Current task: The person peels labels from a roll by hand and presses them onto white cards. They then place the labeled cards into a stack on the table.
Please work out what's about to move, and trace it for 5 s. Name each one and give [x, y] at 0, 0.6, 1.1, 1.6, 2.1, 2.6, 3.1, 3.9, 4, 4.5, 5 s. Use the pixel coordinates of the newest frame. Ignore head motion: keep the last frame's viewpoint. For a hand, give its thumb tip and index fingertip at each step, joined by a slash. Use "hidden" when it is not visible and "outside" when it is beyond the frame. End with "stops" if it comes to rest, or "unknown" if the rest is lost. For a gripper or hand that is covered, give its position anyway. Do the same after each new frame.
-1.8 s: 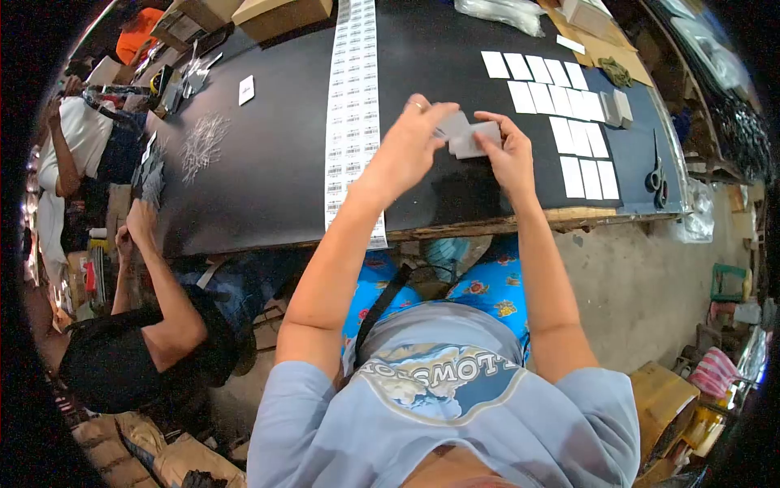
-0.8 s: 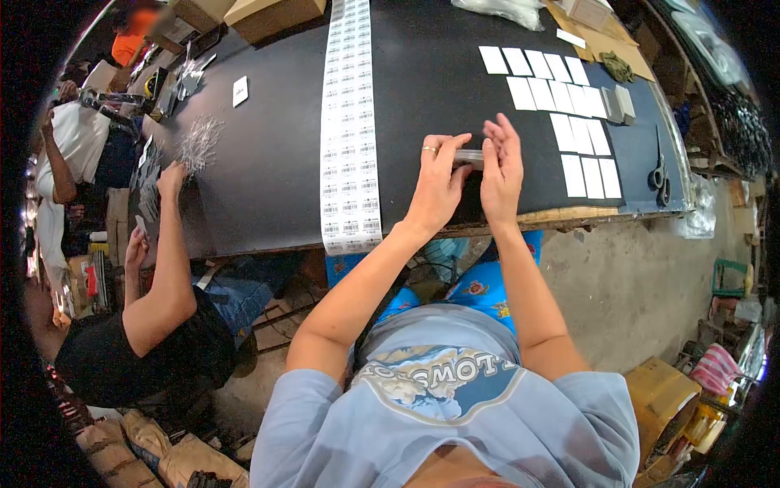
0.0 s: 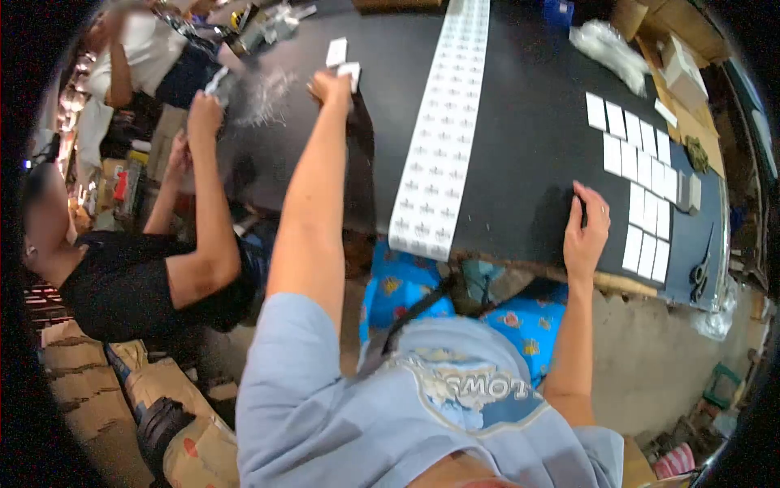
long strip of barcode labels: [447, 124] [447, 124] [444, 150] [459, 112] [465, 110] [468, 114] [489, 107] [493, 95] [493, 97] [468, 122] [464, 121]
left hand: [354, 77]/[334, 75] [387, 268]/[380, 249] [416, 264]/[416, 249] [451, 228]/[451, 187] [461, 215]/[463, 198] [463, 211]/[469, 199] [450, 196]/[453, 189] [433, 197]/[433, 190] [434, 199]/[433, 193] [448, 206]/[448, 201] [450, 207]/[451, 202]
right hand: [578, 201]/[578, 186] [457, 243]/[465, 210] [469, 221]/[473, 194] [496, 223]/[502, 196] [481, 223]/[484, 205] [480, 221]/[485, 213] [478, 227]/[486, 215] [453, 227]/[463, 212] [455, 226]/[463, 213] [473, 222]/[474, 212] [474, 224]/[471, 214]

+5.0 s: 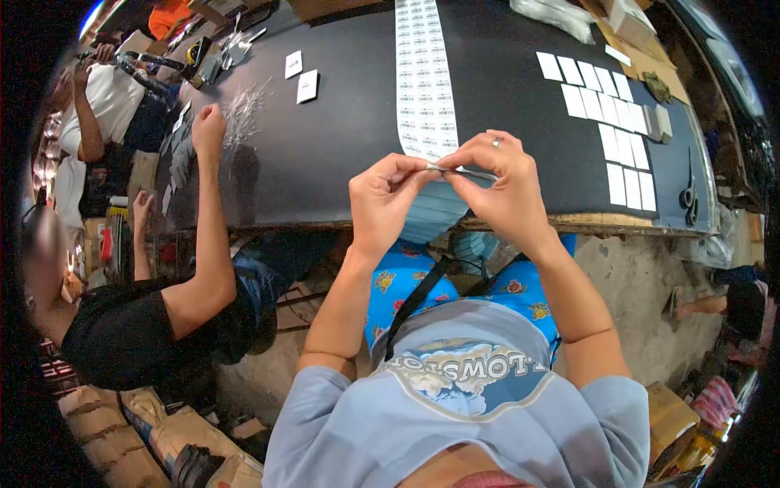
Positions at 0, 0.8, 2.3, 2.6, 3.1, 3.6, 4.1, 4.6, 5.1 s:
long strip of barcode labels: [425, 95] [417, 96] [502, 79] [520, 83] [502, 81] [401, 107] [444, 101] stops
small barcode label: hidden hidden hidden hidden hidden [413, 191] [513, 199] [623, 184] [620, 185]
left hand: [429, 170]/[428, 165] [427, 168]/[424, 163] [399, 162]/[403, 157] [409, 162]/[427, 161] [374, 146]/[399, 155] [394, 152]/[418, 157] [390, 161]/[404, 171] [392, 204]/[394, 200] [396, 204]/[395, 198]
right hand: [454, 178]/[449, 169] [454, 180]/[449, 152] [444, 183]/[444, 181] [440, 181]/[439, 180] [430, 201]/[435, 190] [436, 216]/[421, 197] [542, 207]/[534, 196] [625, 184]/[624, 178] [621, 182]/[619, 176]

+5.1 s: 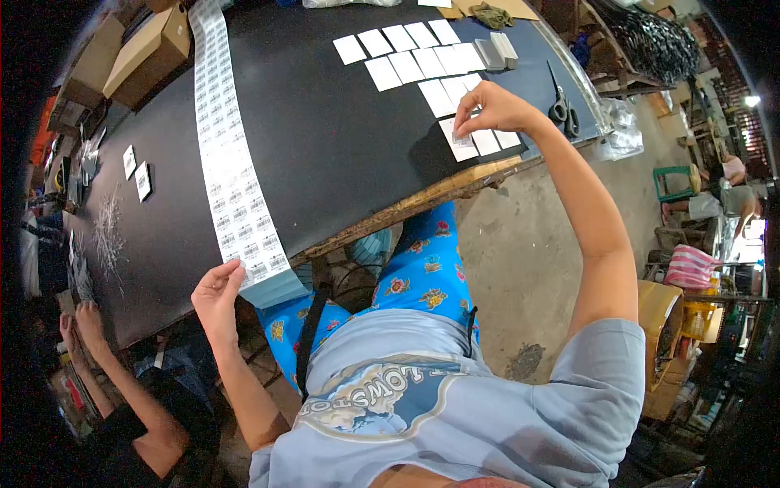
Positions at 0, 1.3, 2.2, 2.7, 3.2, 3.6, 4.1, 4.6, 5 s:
long strip of barcode labels: [227, 159] [216, 121] stops
white card: [458, 139] [328, 183] [329, 181] [329, 182] [330, 182] [333, 180] [300, 197] [286, 202] [278, 212]
small barcode label: [462, 138] [332, 180] [330, 180] [331, 181] [332, 181] [333, 178] [300, 197] [286, 202] [278, 211]
left hand: [237, 270]/[236, 263] [323, 227]/[322, 199] [338, 237]/[332, 206] [338, 238]/[328, 206] [338, 237]/[330, 205] [336, 238]/[326, 209] [305, 202]/[303, 191] [271, 192]/[280, 196] [262, 197]/[272, 202]
right hand: [461, 135]/[458, 129] [333, 178]/[330, 171] [336, 178]/[309, 138] [345, 221]/[314, 178] [338, 165]/[325, 143] [331, 179]/[334, 152] [306, 190]/[305, 159] [292, 198]/[270, 140] [284, 194]/[267, 150]

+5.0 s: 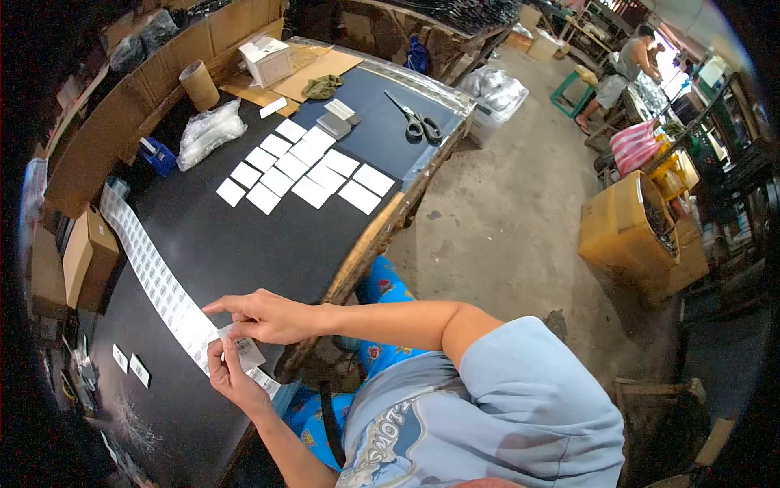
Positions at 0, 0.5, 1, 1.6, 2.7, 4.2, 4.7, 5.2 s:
long strip of barcode labels: [165, 295] [165, 295] [165, 295] [165, 295] [159, 330] [170, 339] stops
white card: [243, 348] [236, 336] [180, 340] [138, 371] stops
small barcode label: [243, 346] [236, 335] [180, 340] [138, 371] stops
left hand: [225, 342]/[234, 342] [229, 349]/[238, 348] [181, 362]/[182, 357] [139, 377]/[136, 386] [242, 409]/[238, 413] [220, 390]/[204, 376] [207, 387]/[198, 377] [212, 385]/[204, 381]
right hand: [236, 334]/[208, 309] [224, 321]/[215, 313] [260, 280]/[253, 275] [256, 283]/[251, 282] [259, 378]/[235, 352] [226, 367]/[215, 359] [221, 367]/[215, 363] [217, 370]/[212, 368]

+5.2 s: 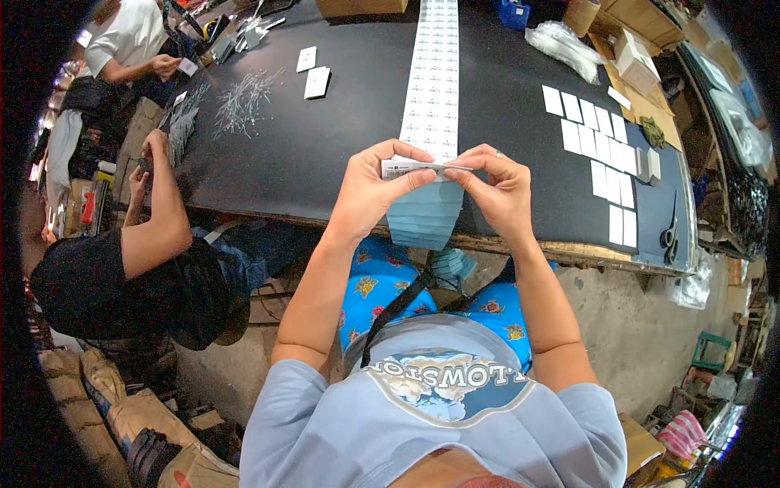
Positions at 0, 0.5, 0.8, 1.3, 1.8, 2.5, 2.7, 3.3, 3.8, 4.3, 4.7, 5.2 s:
left hand: [432, 176]/[429, 164] [433, 171]/[429, 165] [433, 167]/[431, 160] [437, 170]/[435, 156] [425, 166]/[425, 162] [434, 166]/[434, 162] [428, 167]/[426, 162] [428, 168]/[428, 167] [420, 165]/[419, 164] [427, 170]/[429, 164] [421, 166]/[421, 166] [428, 167]/[428, 161]
right hand: [450, 175]/[448, 169] [454, 173]/[454, 172] [456, 172]/[455, 169] [450, 179]/[450, 166] [446, 173]/[446, 166] [446, 173]/[446, 163] [445, 174]/[445, 163] [443, 176]/[443, 164] [448, 178]/[452, 170] [437, 177]/[439, 167] [442, 177]/[444, 167] [456, 180]/[457, 156]

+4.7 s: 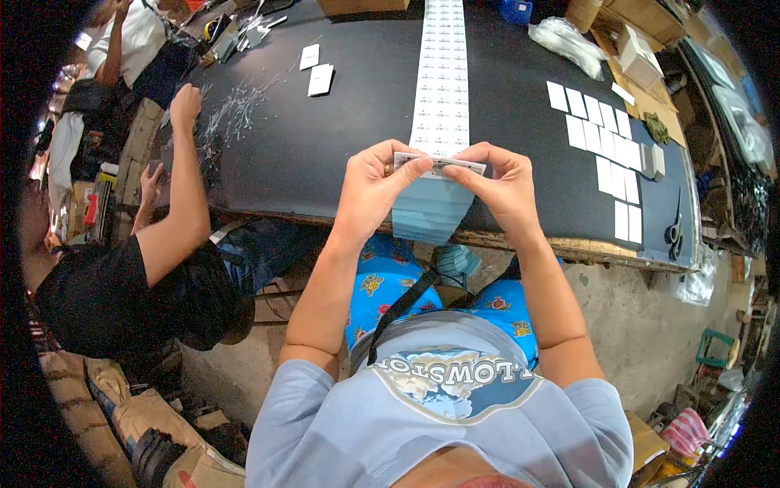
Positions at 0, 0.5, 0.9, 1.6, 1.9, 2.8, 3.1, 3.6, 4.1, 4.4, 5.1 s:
long strip of barcode labels: [442, 98] [438, 97] [494, 85] [516, 88] [494, 97] [458, 104] [463, 101] [485, 106] [489, 102] [490, 104] [487, 87]
white card: [622, 221] [622, 221] [622, 221] [622, 221] [622, 221] [622, 221] [622, 221] [622, 221] [620, 221] [620, 222] [531, 202]
small barcode label: hidden hidden hidden hidden hidden [499, 175] [509, 194] [631, 224] [623, 223] [623, 223] [533, 199]
left hand: [428, 162]/[428, 162] [435, 163]/[435, 158] [453, 170]/[449, 163] [454, 168]/[454, 164] [472, 175]/[471, 166] [475, 205]/[474, 156] [475, 194]/[472, 148] [445, 217]/[438, 175] [443, 213]/[431, 169] [438, 212]/[427, 169] [401, 202]/[393, 152]
right hand: [449, 174]/[451, 164] [463, 176]/[464, 152] [491, 183]/[493, 177] [499, 202]/[500, 193] [510, 207]/[502, 185] [519, 185]/[509, 179] [524, 217]/[514, 205] [632, 221]/[630, 215] [625, 223]/[624, 217] [622, 221]/[620, 213] [539, 195]/[535, 190]

